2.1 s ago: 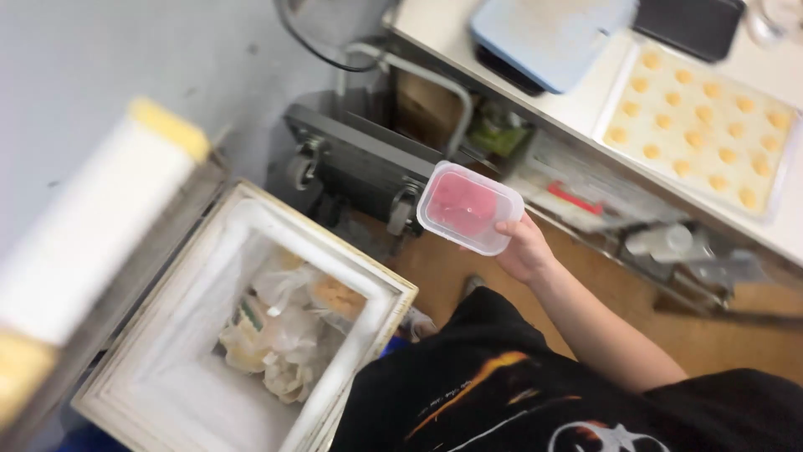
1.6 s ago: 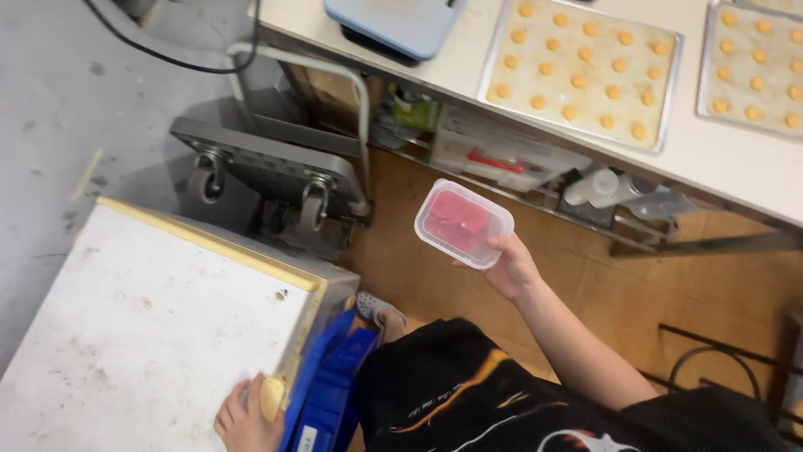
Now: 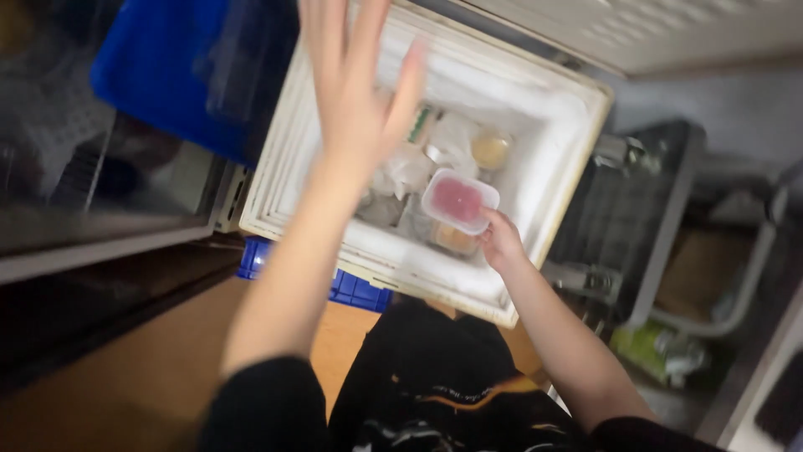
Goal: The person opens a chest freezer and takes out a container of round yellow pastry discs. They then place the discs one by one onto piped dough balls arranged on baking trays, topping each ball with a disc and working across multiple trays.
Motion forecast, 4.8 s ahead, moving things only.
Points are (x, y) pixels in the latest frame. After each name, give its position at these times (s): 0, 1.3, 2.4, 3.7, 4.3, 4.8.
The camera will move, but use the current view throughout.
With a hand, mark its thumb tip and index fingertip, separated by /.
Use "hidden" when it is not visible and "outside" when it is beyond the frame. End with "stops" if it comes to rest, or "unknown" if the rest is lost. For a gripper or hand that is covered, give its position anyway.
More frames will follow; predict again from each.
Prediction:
white chest freezer lid: (652, 28) (597, 43) hidden (419, 79) stops
rectangular tub with pink contents: (459, 202) (391, 103) (391, 103) hidden hidden hidden
round plastic container of pastry discs: (491, 151) (486, 148) (608, 308) outside outside outside
clear plastic wrap: hidden (471, 136) (672, 348) outside outside outside
left hand: (383, 87)/(348, 32) (325, 241)/(314, 220) unknown
right hand: (476, 191)/(468, 186) (487, 151)/(485, 150) (600, 324)/(602, 324) outside outside outside

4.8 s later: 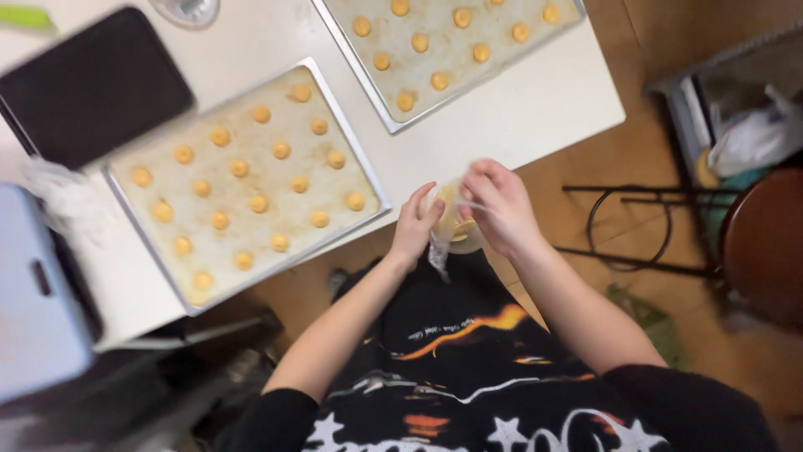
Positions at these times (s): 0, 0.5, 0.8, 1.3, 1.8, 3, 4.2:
round plastic container of pastry discs: (457, 220) (490, 162) (489, 160) stops
clear plastic wrap: (445, 220) (462, 141) (467, 132) (456, 142) stops
stack of yellow pastry discs: hidden hidden hidden hidden hidden (477, 156) (256, 267)
left hand: (440, 192)/(437, 174) (475, 126)/(478, 141) (459, 107)/(469, 133) (459, 148)/(452, 136) (430, 155)/(429, 149) (431, 172)/(430, 161) (237, 256)/(256, 230)
right hand: (466, 176)/(460, 176) (468, 103)/(462, 83) (497, 113)/(495, 105) (479, 179)/(464, 166) (480, 176)/(467, 167) (488, 156)/(486, 149) (256, 259)/(236, 226)

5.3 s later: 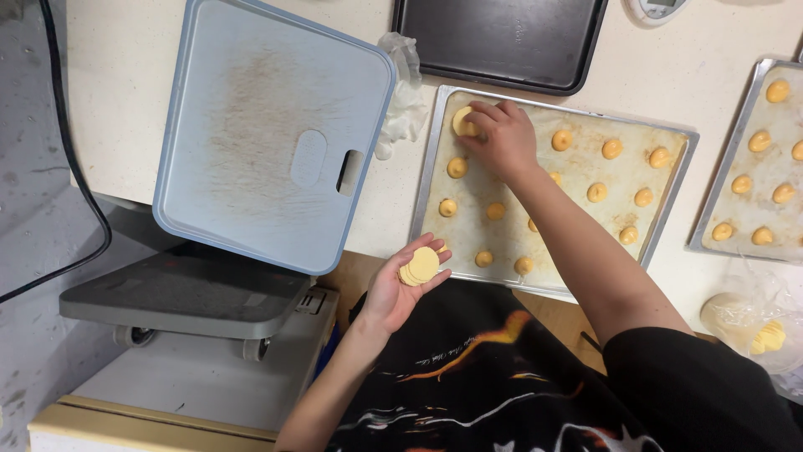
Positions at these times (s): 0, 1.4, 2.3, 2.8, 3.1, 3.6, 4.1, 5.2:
stack of yellow pastry discs: (419, 266) (430, 237) (430, 240) (470, 229) (470, 231) (460, 238) (465, 232) hidden
round yellow pastry disc: hidden hidden hidden (505, 227) (572, 146) (566, 135) (568, 135) (575, 126)
left hand: (409, 252)/(432, 236) (438, 228)/(444, 208) (428, 230)/(443, 210) (481, 221)/(490, 203) (470, 224)/(483, 205) (460, 228)/(473, 212) (463, 226)/(476, 206) (508, 223)/(517, 212)
right hand: (453, 132)/(460, 110) (511, 134)/(524, 110) (506, 137)/(516, 114) (499, 248)/(504, 215) (553, 159)/(570, 137) (549, 141)/(562, 121) (546, 147)/(567, 119) (609, 142)/(628, 123)

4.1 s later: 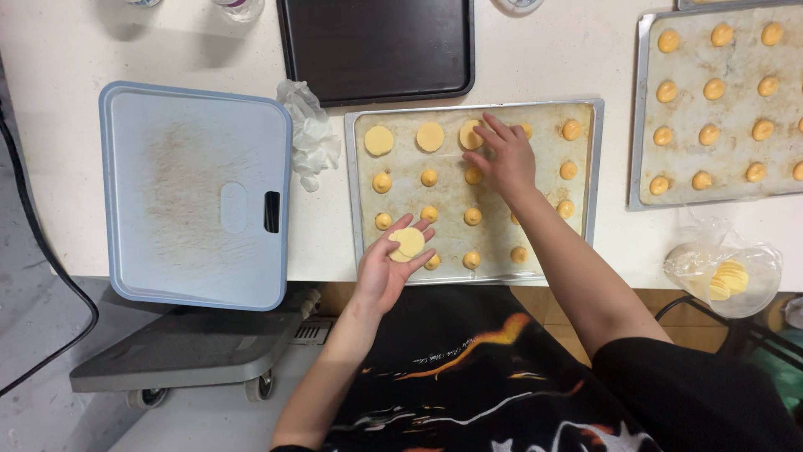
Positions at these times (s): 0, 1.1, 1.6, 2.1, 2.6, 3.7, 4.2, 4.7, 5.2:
round yellow pastry disc: hidden (536, 126) (538, 126) (659, 246) outside outside outside outside hidden
round yellow pastry disc: hidden (437, 243) (439, 243) (450, 248) (588, 211) (628, 242) (633, 243) (709, 184) (787, 197)
left hand: (399, 240)/(413, 216) (440, 227)/(452, 214) (442, 227)/(453, 215) (457, 231)/(472, 225) (603, 218)/(604, 190) (639, 235)/(616, 218) (643, 235)/(621, 219) (715, 182)/(698, 160) (786, 174)/(772, 162)
right hand: (458, 150)/(467, 120) (513, 131)/(524, 110) (516, 131)/(527, 110) (651, 250)/(661, 236) outside outside outside outside outside

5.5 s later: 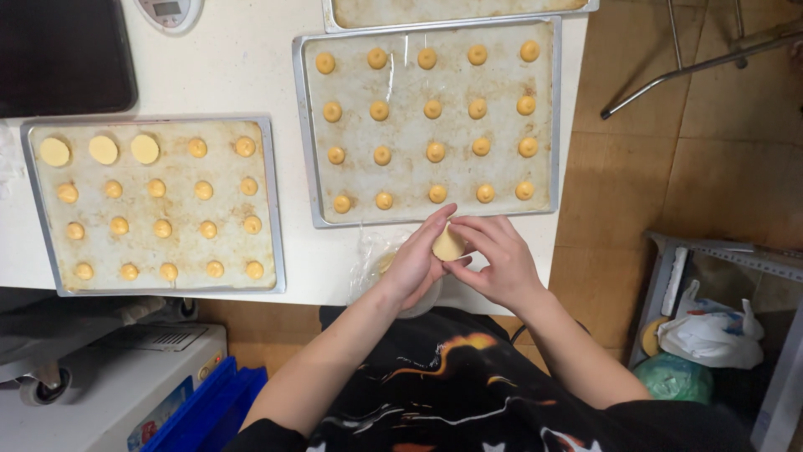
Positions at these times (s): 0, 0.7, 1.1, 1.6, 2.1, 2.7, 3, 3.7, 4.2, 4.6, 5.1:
round yellow pastry disc: (448, 242) (390, 118) (383, 106) (383, 107) (382, 114) stops
stack of yellow pastry discs: hidden hidden hidden hidden hidden hidden (428, 252) (346, 285) (252, 282) (159, 259) (127, 258)
round yellow pastry disc: hidden hidden hidden hidden hidden hidden hidden hidden hidden (188, 252) (212, 155)
left hand: (437, 219)/(456, 206) (298, 266)/(320, 246) (291, 270)/(314, 249) (293, 265)/(318, 244) (305, 265)/(328, 247) (287, 291)/(312, 275) (275, 299)/(301, 283) (327, 259)/(363, 247) (246, 277)/(266, 252) (153, 259)/(176, 236) (121, 257)/(143, 237)
right hand: (452, 262)/(453, 225) (383, 133)/(387, 112) (372, 118)/(372, 99) (371, 123)/(372, 98) (436, 257)/(434, 245) (440, 265)/(432, 244) (436, 269)/(435, 251) (353, 299)/(345, 265) (258, 307)/(249, 267) (177, 274)/(193, 234) (200, 166)/(214, 134)

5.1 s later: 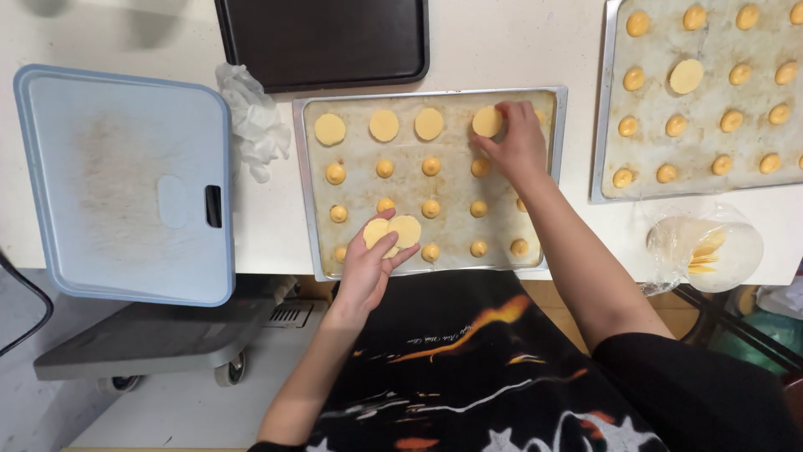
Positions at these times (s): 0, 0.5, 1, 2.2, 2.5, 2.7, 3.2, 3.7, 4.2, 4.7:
stack of yellow pastry discs: (390, 235) (391, 233) (389, 235) (408, 234) (406, 237) (409, 236) (407, 235) (416, 231) (404, 239) (433, 250)
left hand: (393, 234)/(395, 212) (393, 233)/(395, 210) (392, 234)/(394, 212) (420, 230)/(423, 211) (419, 231)/(421, 213) (421, 229)/(423, 211) (418, 229)/(421, 210) (420, 226)/(428, 205) (387, 232)/(417, 217) (432, 247)/(454, 228)
right hand: (468, 134)/(494, 98) (465, 137)/(490, 99) (481, 110)/(492, 89) (525, 122)/(543, 102) (518, 118)/(536, 99) (518, 119)/(533, 98) (516, 122)/(531, 102) (447, 238)/(445, 196) (412, 264)/(410, 242) (451, 275)/(445, 243)

